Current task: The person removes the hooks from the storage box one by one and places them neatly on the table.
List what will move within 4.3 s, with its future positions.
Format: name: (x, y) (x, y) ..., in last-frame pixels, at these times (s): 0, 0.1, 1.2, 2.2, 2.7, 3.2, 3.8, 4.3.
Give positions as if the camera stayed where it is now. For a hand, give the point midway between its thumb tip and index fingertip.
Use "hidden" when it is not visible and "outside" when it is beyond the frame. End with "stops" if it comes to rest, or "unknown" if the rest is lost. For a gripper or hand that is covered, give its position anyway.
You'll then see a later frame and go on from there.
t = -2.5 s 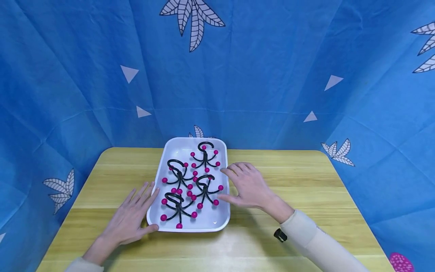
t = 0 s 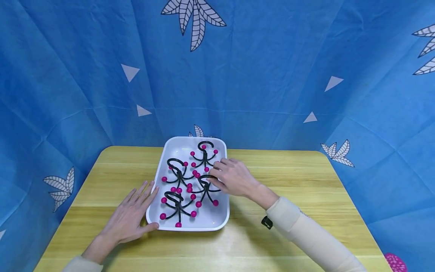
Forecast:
black multi-prong hook with pink ball tips: (205, 190) (206, 188) (231, 172) (248, 164) (247, 165) stops
right hand: (211, 178) (212, 176) (236, 158) (252, 150) (251, 151) (248, 150) (250, 148) (246, 146)

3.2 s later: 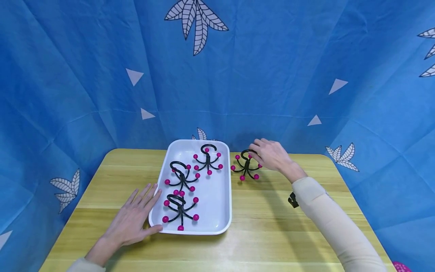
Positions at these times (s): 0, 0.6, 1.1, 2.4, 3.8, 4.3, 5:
right hand: (251, 152) (253, 150) (249, 149) (213, 146) (209, 148) stops

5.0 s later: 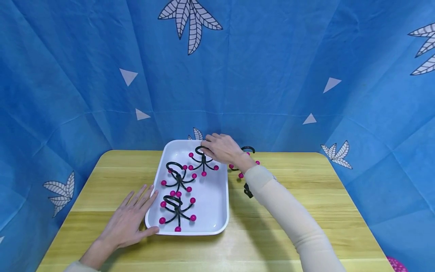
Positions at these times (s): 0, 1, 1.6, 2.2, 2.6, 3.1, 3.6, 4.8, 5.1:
black multi-prong hook with pink ball tips: (204, 160) (221, 161) (237, 167) (254, 174) (266, 174) (276, 170) (280, 167) stops
right hand: (205, 149) (226, 149) (242, 155) (260, 160) (271, 161) (281, 157) (286, 155) (284, 152) (284, 152)

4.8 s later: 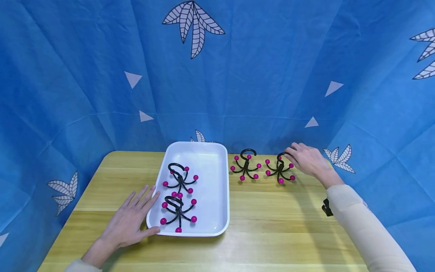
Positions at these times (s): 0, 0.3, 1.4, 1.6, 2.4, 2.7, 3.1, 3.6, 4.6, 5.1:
right hand: (285, 155) (285, 155) (268, 161) (262, 164) (223, 178) (208, 186) (190, 192) (178, 197) (175, 200) (175, 199)

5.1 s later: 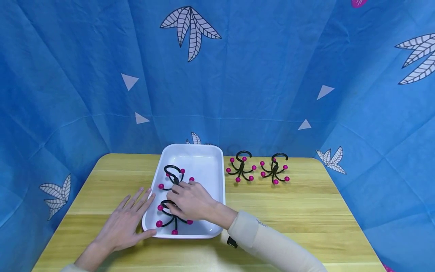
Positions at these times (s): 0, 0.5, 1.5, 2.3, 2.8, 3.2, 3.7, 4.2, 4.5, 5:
black multi-prong hook with pink ball tips: (175, 214) (177, 214) (188, 203) (210, 190) (226, 185) (237, 185) (243, 191) (245, 197) stops
right hand: (172, 201) (174, 202) (188, 188) (214, 174) (232, 168) (242, 170) (248, 175) (250, 182) stops

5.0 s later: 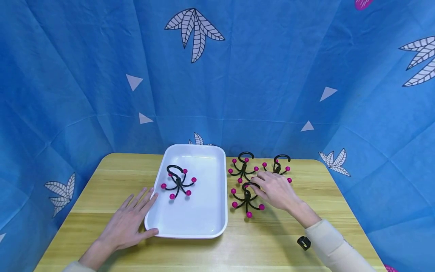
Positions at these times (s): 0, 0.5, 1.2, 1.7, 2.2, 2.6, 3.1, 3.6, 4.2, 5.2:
right hand: (252, 183) (252, 184) (239, 178) (220, 177) (202, 175) (190, 170) (183, 166) (178, 167) (179, 167) (184, 168)

